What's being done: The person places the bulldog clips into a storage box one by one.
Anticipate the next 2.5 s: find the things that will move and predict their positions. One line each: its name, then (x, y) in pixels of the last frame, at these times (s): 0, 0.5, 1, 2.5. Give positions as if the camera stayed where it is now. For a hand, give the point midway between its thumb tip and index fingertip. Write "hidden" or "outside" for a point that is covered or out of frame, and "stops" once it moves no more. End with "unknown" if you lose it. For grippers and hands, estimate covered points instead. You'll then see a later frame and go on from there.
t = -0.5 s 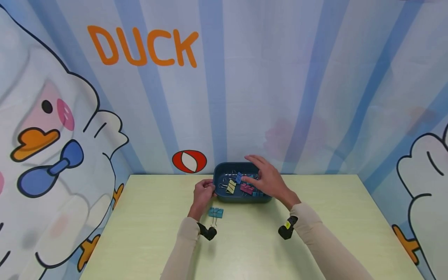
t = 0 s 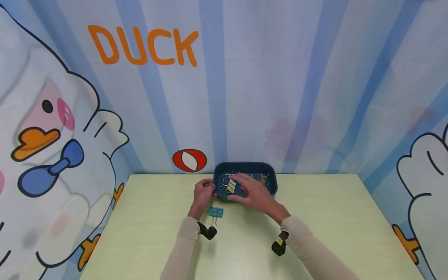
teal bulldog clip: (216, 212) (216, 212) (216, 212) (230, 173)
right hand: (228, 184) (218, 206) (218, 207) (232, 174)

